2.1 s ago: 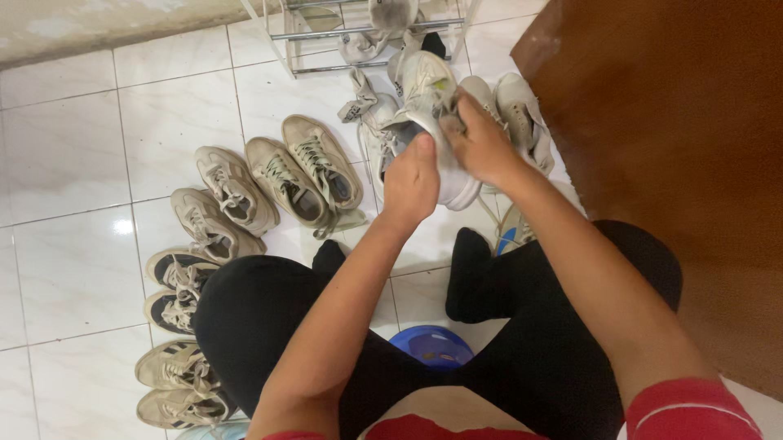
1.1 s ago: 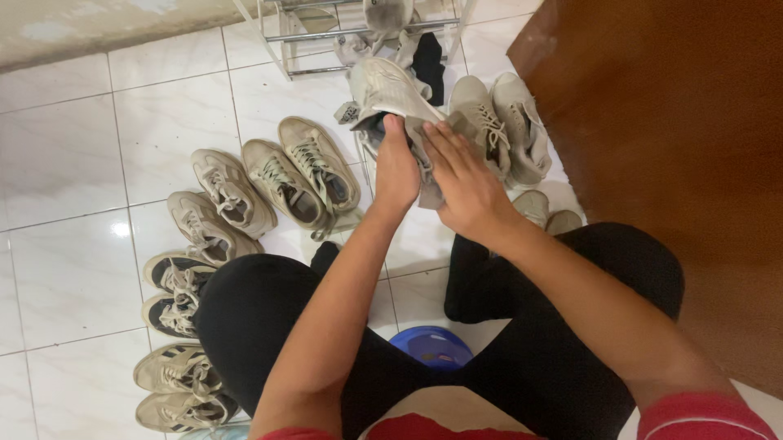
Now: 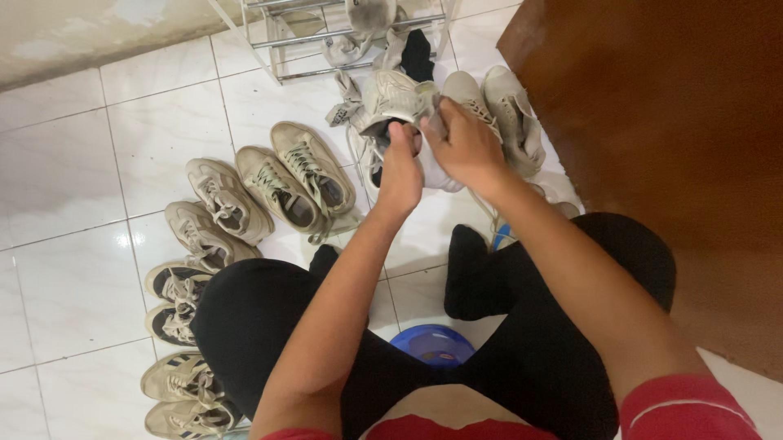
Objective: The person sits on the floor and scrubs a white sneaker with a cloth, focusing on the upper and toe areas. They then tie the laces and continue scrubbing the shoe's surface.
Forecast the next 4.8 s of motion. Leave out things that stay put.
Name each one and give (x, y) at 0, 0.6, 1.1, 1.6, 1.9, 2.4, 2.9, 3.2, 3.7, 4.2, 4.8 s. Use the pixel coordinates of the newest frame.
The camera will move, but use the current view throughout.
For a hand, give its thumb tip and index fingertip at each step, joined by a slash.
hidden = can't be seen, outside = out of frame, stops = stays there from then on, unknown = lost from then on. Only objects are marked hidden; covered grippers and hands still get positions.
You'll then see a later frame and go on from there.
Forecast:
white sneaker: (404, 108) (387, 100) (384, 97) (402, 105) (384, 95) (409, 111) (379, 96) (403, 110) (379, 99) (390, 107) (398, 125)
grey cloth: (432, 115) (420, 119) (419, 154) (431, 104) (420, 154) (439, 105) (416, 146) (434, 108) (418, 151) (424, 144) (458, 118)
left hand: (395, 125)/(428, 138) (389, 119)/(414, 121) (379, 112)/(413, 122) (394, 120)/(419, 126) (378, 111)/(412, 123) (407, 126)/(429, 134) (377, 115)/(413, 120) (395, 121)/(425, 134) (380, 115)/(407, 127) (381, 117)/(414, 121) (383, 106)/(397, 116)
right hand: (425, 122)/(436, 110) (423, 136)/(432, 115) (431, 176)/(420, 124) (425, 120)/(436, 94) (425, 179)/(411, 128) (431, 103)/(436, 99) (431, 164)/(412, 117) (425, 113)/(431, 104) (424, 164)/(409, 118) (430, 160)/(427, 113) (461, 106)/(468, 89)

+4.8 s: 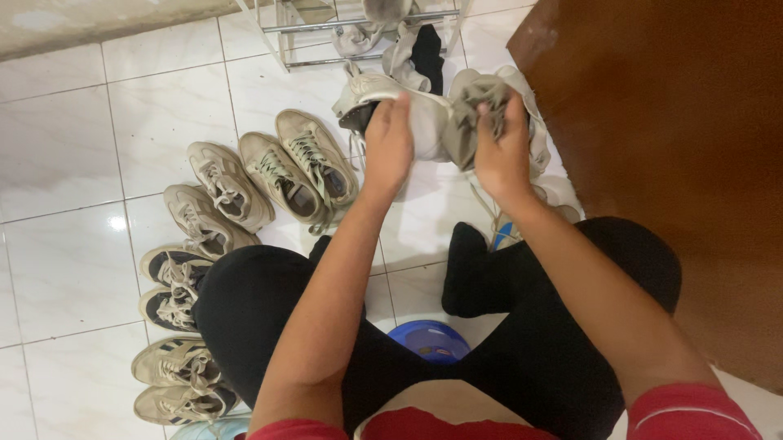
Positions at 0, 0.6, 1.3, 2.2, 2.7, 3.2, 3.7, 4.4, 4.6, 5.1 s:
white sneaker: (414, 120) (426, 132) (384, 163) (386, 168) (378, 166) (387, 168) (378, 164) (377, 159) (374, 164) (387, 170)
grey cloth: (475, 117) (479, 115) (427, 140) (439, 131) (421, 149) (441, 134) (428, 141) (425, 142) (422, 142) (435, 134)
left hand: (401, 99)/(413, 111) (440, 127)/(422, 130) (421, 122)/(415, 111) (426, 136)/(437, 130) (389, 113)/(420, 115) (425, 136)/(434, 147) (400, 118)/(424, 137) (395, 111)/(416, 136) (394, 116)/(417, 143) (412, 128)/(426, 153)
right hand: (479, 105)/(488, 89) (454, 124)/(465, 100) (426, 150)/(427, 110) (439, 124)/(436, 107) (420, 153)/(415, 118) (439, 121)/(442, 118) (422, 143)/(426, 109) (424, 156)/(422, 121) (417, 151)/(415, 115) (435, 129)/(437, 116)

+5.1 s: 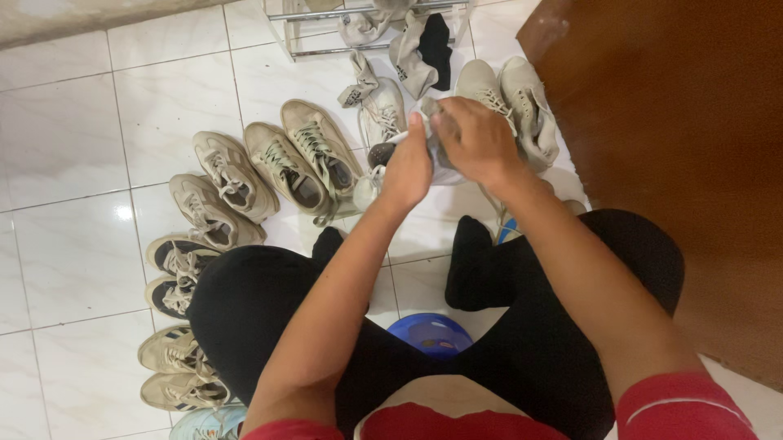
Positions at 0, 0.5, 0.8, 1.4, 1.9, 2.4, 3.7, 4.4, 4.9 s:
white sneaker: (389, 164) (384, 164) (392, 165) (388, 163) (382, 158) (386, 164) (389, 170) (380, 169) (435, 150)
grey cloth: (438, 127) (435, 127) (444, 128) (442, 126) (431, 136) (441, 125) (453, 141) (439, 129) (482, 114)
left hand: (414, 121)/(429, 146) (408, 120)/(426, 144) (413, 122)/(431, 155) (412, 119)/(427, 144) (401, 111)/(427, 139) (412, 116)/(426, 138) (428, 136)/(431, 126) (410, 117)/(423, 140) (427, 118)/(433, 139)
right hand: (438, 122)/(441, 109) (435, 125)/(436, 106) (442, 112)/(447, 113) (438, 117)/(448, 115) (425, 143)/(428, 102) (435, 124)/(440, 107) (443, 111)/(451, 119) (435, 134)/(445, 123) (490, 65)/(496, 93)

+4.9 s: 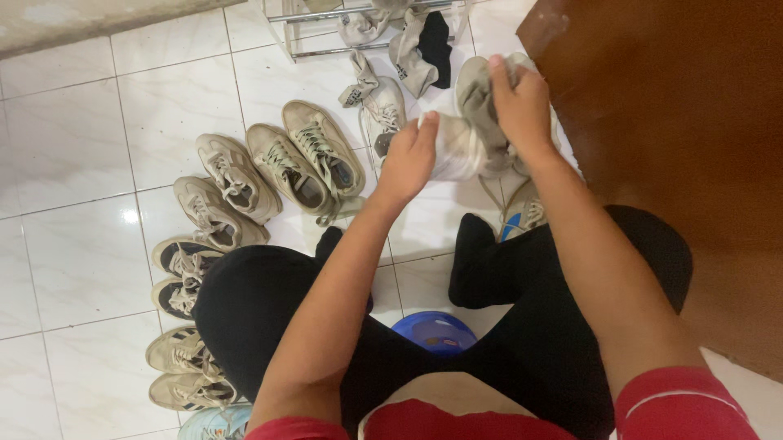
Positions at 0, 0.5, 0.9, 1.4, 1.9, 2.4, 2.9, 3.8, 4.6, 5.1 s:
white sneaker: (438, 147) (426, 141) (429, 151) (421, 128) (422, 143) (412, 125) (384, 106) (384, 100) (405, 108) (411, 128)
grey cloth: (486, 110) (475, 93) (475, 90) (443, 121) (433, 84) (435, 84) (414, 121) (424, 118) (422, 122) (430, 90)
left hand: (429, 115)/(435, 136) (435, 99)/(439, 83) (444, 119)/(419, 135) (407, 88)/(413, 117) (392, 92)/(413, 109) (387, 95)/(408, 105) (345, 78)/(371, 87) (337, 67)/(367, 82) (380, 81)/(394, 106) (391, 87)/(408, 100)
right hand: (493, 61)/(499, 89) (445, 119)/(466, 88) (455, 93)/(471, 74) (426, 171)/(437, 100) (414, 121)/(410, 77) (406, 133)/(401, 77) (417, 166)/(395, 113) (430, 156)/(414, 103) (423, 159)/(414, 103) (416, 136)/(407, 84)

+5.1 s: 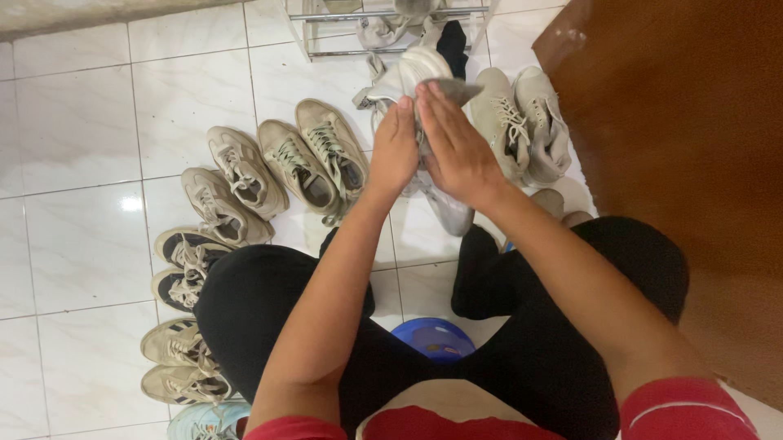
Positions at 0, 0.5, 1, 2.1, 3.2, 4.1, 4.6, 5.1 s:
white sneaker: (421, 141) (408, 115) (422, 141) (422, 128) (435, 120) (438, 107) (430, 105) (429, 108)
grey cloth: (443, 105) (425, 150) (447, 98) (468, 121) (490, 112) (460, 97) (446, 120) (437, 150)
left hand: (404, 99)/(419, 113) (376, 83)/(392, 97) (402, 97)/(411, 114) (400, 87)/(408, 110) (427, 122)/(415, 105) (427, 119)/(403, 93) (420, 112)/(396, 104) (409, 103)/(400, 103)
right hand: (426, 149)/(422, 98) (430, 179)/(424, 125) (430, 138)/(424, 83) (461, 112)/(482, 75) (463, 96)/(506, 73) (449, 112)/(470, 49) (430, 144)/(442, 81) (444, 180)/(426, 137)

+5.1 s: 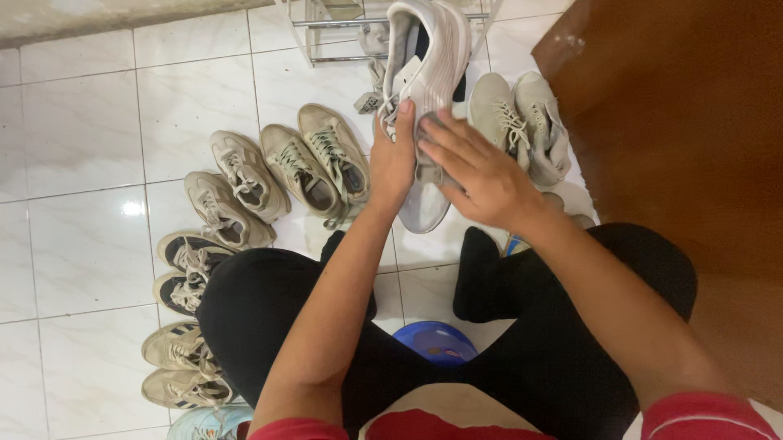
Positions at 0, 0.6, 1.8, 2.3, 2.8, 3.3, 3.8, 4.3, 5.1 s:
white sneaker: (425, 110) (419, 116) (422, 110) (422, 109) (406, 98) (423, 113) (410, 114) stops
grey cloth: (433, 152) (431, 161) (438, 130) (434, 133) (427, 159) (435, 125) (424, 146) (430, 156) (434, 155)
left hand: (404, 105)/(395, 105) (396, 102)/(390, 100) (401, 118)/(388, 104) (403, 112)/(391, 103) (383, 95)/(370, 83) (409, 111)/(383, 102) (392, 112)/(384, 102) (387, 110)/(374, 103) (391, 105)/(381, 98)
right hand: (440, 182)/(422, 139) (445, 190)/(419, 158) (429, 136)/(457, 69) (425, 143)/(455, 80) (428, 181)/(441, 122) (433, 141)/(453, 78) (418, 159)/(433, 99) (428, 169)/(441, 119) (442, 188)/(447, 131)

